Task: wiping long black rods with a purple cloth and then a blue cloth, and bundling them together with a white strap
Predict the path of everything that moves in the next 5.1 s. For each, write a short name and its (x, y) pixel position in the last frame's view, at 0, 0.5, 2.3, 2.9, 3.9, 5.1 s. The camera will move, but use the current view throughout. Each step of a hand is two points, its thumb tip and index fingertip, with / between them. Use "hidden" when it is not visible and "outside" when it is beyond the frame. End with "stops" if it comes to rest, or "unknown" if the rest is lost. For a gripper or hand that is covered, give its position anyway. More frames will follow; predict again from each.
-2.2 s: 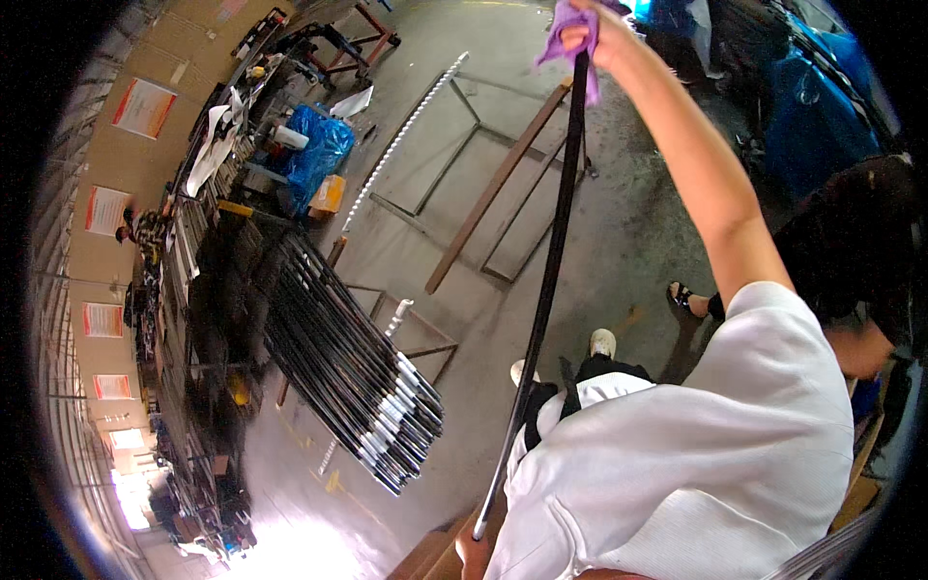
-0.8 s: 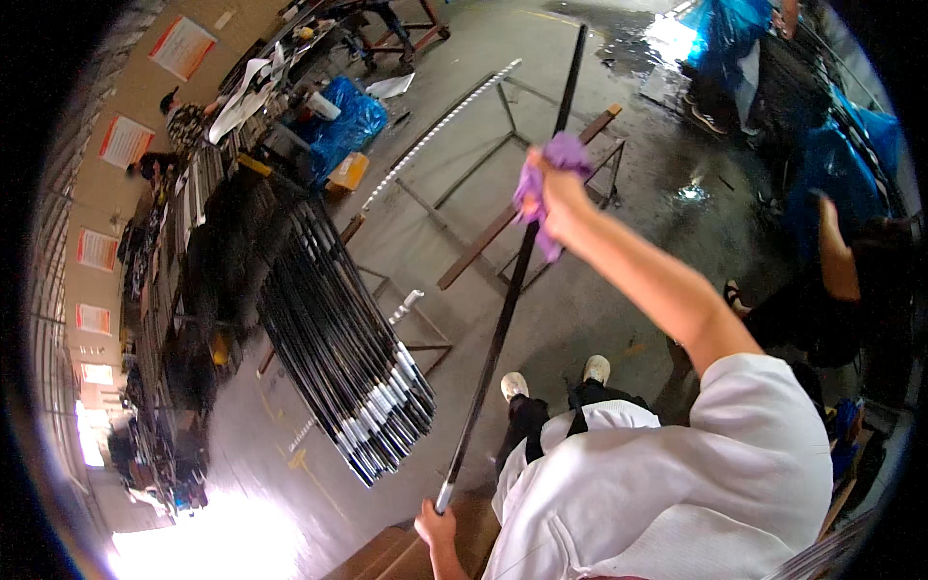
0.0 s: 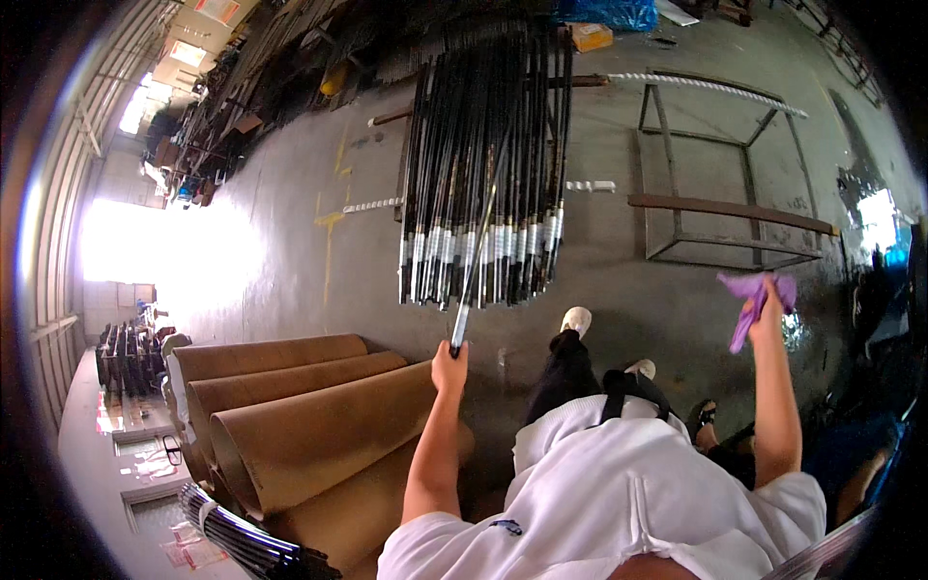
purple cloth: (757, 300) (756, 360) (717, 395) (718, 425) (801, 414) (769, 347)
long black rod with white band: (489, 203) (456, 168) hidden hidden hidden hidden
long black rod with white band: hidden hidden hidden (841, 420) (901, 201) (850, 133)
left hand: (465, 343)/(452, 354) (454, 276)/(443, 269) (641, 289)/(639, 289) (792, 514)/(788, 506) (855, 358)/(851, 350) (817, 285)/(810, 301)
right hand: (768, 276)/(763, 286) (765, 335)/(759, 345) (723, 401)/(720, 394) (728, 434)/(729, 424) (805, 430)/(805, 410) (750, 345)/(757, 317)

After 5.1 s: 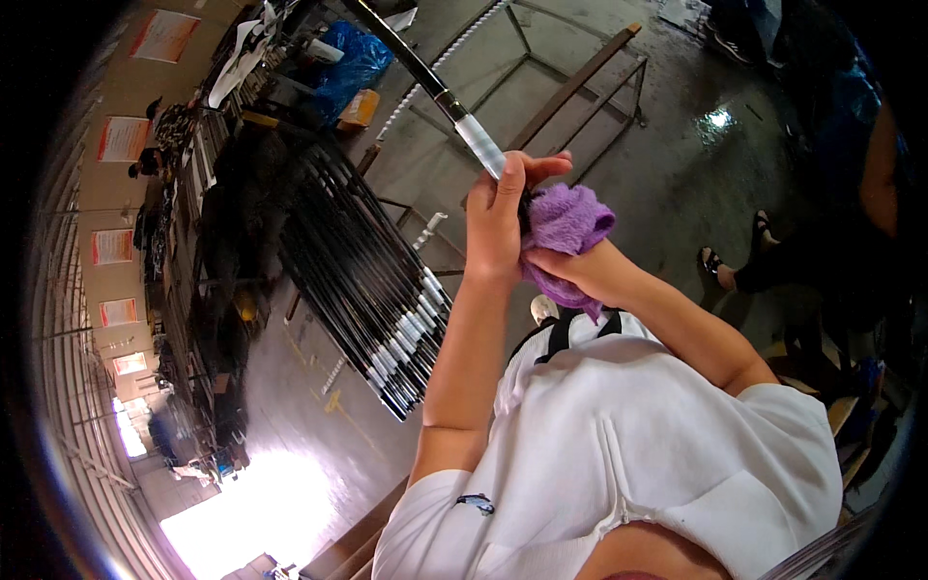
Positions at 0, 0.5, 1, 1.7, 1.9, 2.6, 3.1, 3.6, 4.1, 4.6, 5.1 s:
purple cloth: (567, 232) (503, 172) (596, 52) (543, 17) (491, 153) (562, 58) (582, 105) (601, 215) (600, 251) (659, 274) (695, 272)
long black rod with white band: (384, 35) (520, 44) (566, 134) (536, 145) (509, 71) (521, 220) (368, 315) (353, 297) hidden hidden hidden
left hand: (512, 156)/(539, 164) (519, 229)/(505, 223) (489, 384)/(473, 390) (500, 388)/(496, 400) (497, 319)/(492, 339) (449, 461)/(443, 462) (444, 430)/(443, 443) (412, 358)/(408, 365) (412, 379)/(399, 378) (436, 347)/(429, 341) (461, 459)/(658, 406)
right hand: (535, 259)/(530, 226) (499, 200)/(499, 171) (579, 26)/(576, 48) outside/(552, 1) (486, 133)/(474, 152) (551, 36)/(548, 42) (584, 78)/(578, 88) (601, 185)/(595, 196) (600, 224)/(596, 233) (667, 244)/(658, 253) (708, 256)/(700, 259)

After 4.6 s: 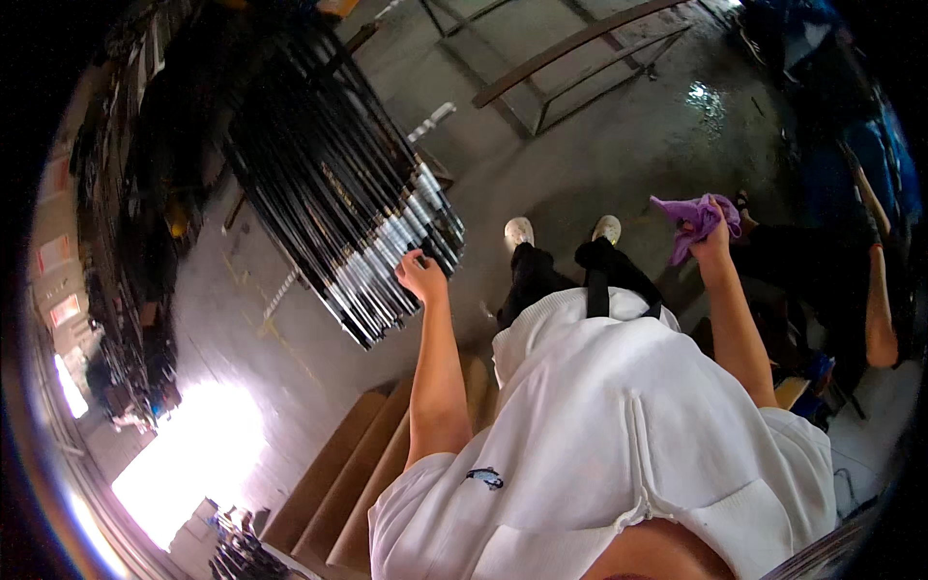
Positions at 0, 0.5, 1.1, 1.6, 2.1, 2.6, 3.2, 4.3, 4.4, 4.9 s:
purple cloth: (697, 222) (721, 230) (724, 243) (714, 230) (718, 262) (810, 155) (706, 196) hidden hidden (690, 51)
long black rod with white band: hidden hidden hidden hidden (874, 136) hidden hidden (704, 63) (716, 67) outside
left hand: (425, 262)/(418, 254) (871, 390)/(886, 336) unknown
right hand: (710, 197)/(702, 202) (735, 218)/(727, 219) (743, 233)/(733, 229) (729, 219)/(721, 216) (731, 234)/(722, 229) (812, 173)/(794, 154) (703, 207)/(682, 174) unknown

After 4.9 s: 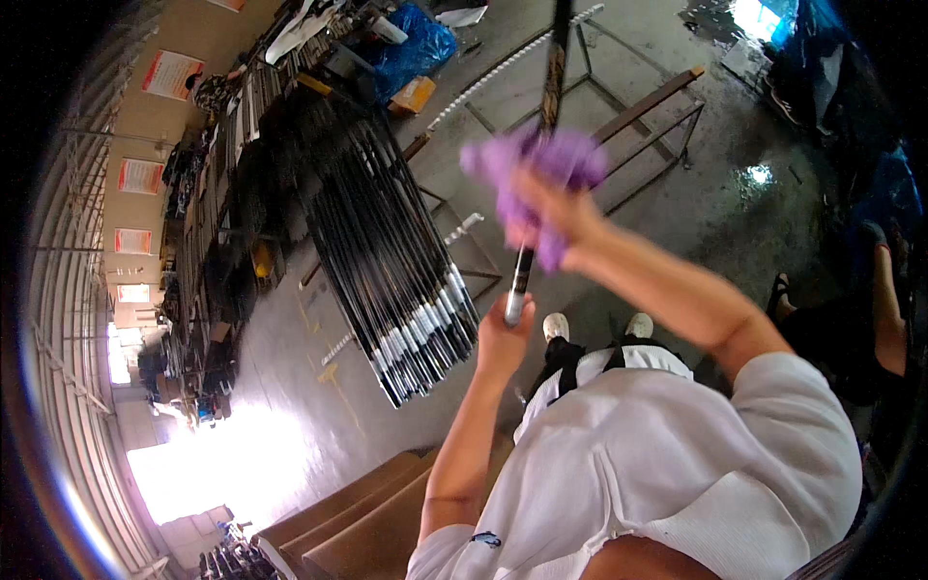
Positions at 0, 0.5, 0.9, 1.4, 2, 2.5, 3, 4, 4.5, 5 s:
purple cloth: (536, 180) (596, 139) (669, 1) (619, 220) (656, 255) (622, 274) (634, 279) (700, 350) (722, 340) (669, 227)
long black rod with white band: (554, 80) (583, 155) (592, 245) (396, 285) (358, 288) hidden hidden hidden hidden hidden
long black rod with white band: hidden hidden hidden hidden hidden hidden hidden hidden (687, 91) (519, 24)
left hand: (524, 306)/(523, 311) (469, 379)/(458, 361) (453, 478)/(447, 471) (444, 376)/(444, 388) (399, 360)/(396, 366) (399, 359)/(387, 356) (398, 361)/(386, 359) (739, 291)/(742, 291) (774, 198)/(777, 204) (654, 196)/(642, 180)
right hand: (510, 173)/(514, 189) (580, 103)/(580, 121) outside (603, 193)/(611, 199) (643, 237)/(648, 241) (611, 256)/(619, 262) (638, 276)/(636, 274) (703, 344)/(697, 341) (729, 342)/(724, 337) (641, 254)/(636, 224)

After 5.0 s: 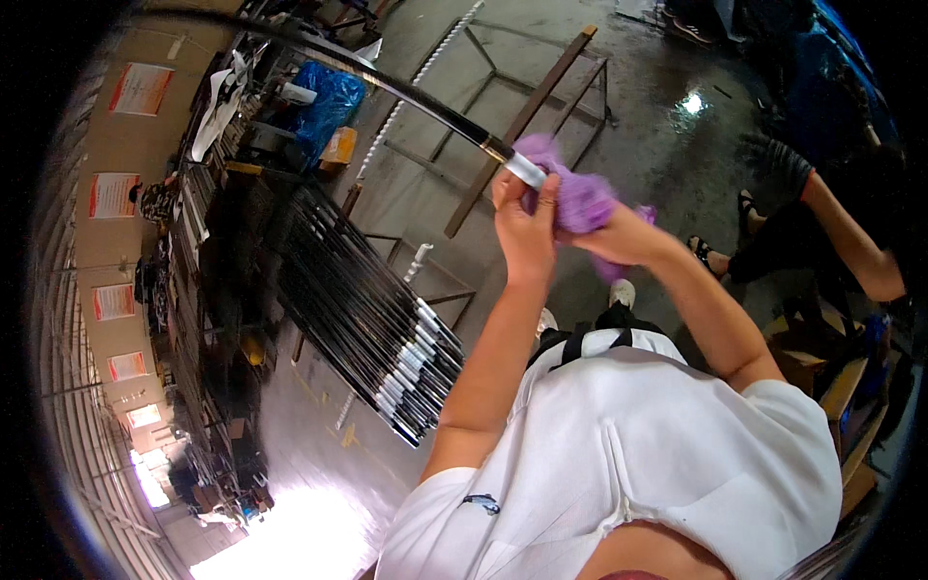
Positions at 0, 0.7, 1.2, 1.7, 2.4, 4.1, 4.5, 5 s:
purple cloth: (580, 202) (475, 192) (531, 88) outside (474, 226) (668, 284) (618, 274) (642, 283)
long black rod with white band: (370, 74) (434, 74) (518, 131) (541, 168) (491, 141) hidden hidden hidden
left hand: (552, 179)/(538, 167) (473, 230)/(455, 224) (470, 378)/(454, 379) (485, 445)/(480, 453) (470, 333)/(455, 321) (439, 339)/(427, 324) (466, 341)/(454, 332) (498, 304)/(493, 296)
right hand: (561, 238)/(548, 212) (472, 234)/(469, 213) (515, 47)/(520, 63) outside (452, 194)/(461, 205) (664, 261)/(658, 263) (628, 276)/(625, 276) (645, 282)/(639, 282)

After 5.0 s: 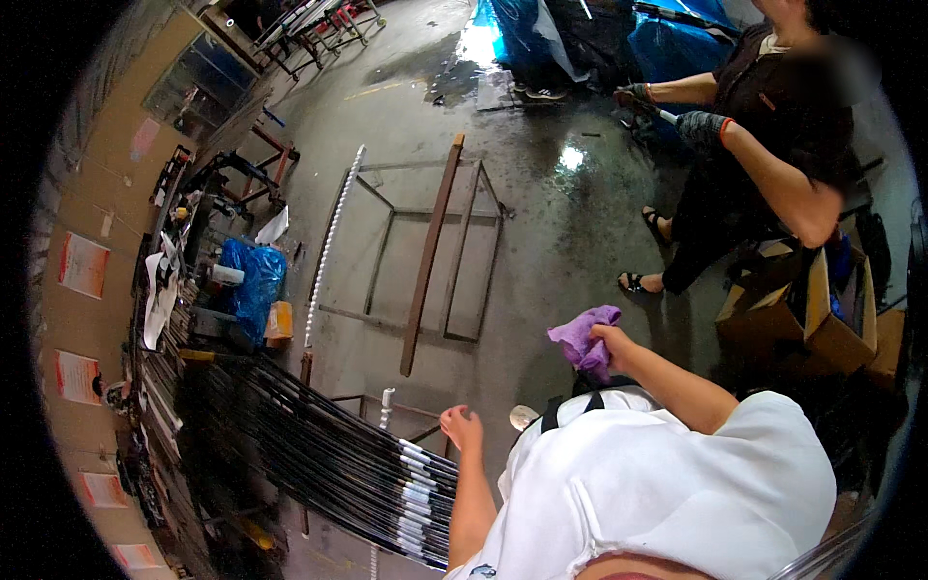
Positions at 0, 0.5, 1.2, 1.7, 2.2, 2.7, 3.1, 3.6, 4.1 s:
purple cloth: (586, 336) (599, 318) (594, 316) (626, 323) (496, 291) (486, 354) (394, 333) (405, 196) (382, 136)
long black rod with white band: hidden hidden hidden (489, 138) (311, 231) (210, 287) (335, 204) (428, 270) (442, 288)
left hand: (472, 416)/(465, 410) (524, 357)/(522, 354) (653, 278)/(662, 257) (597, 159)/(616, 164) (466, 274)/(462, 269) (358, 311)/(368, 304) (443, 350)/(419, 345) (500, 505)/(480, 504) (542, 527)/(546, 535)
right hand: (588, 334)/(584, 337) (603, 318)/(599, 319) (607, 306)/(596, 309) (629, 315)/(617, 315) (500, 319)/(481, 290) (468, 373)/(457, 362) (392, 345)/(390, 328) (385, 166)/(390, 181) (354, 39)/(348, 70)

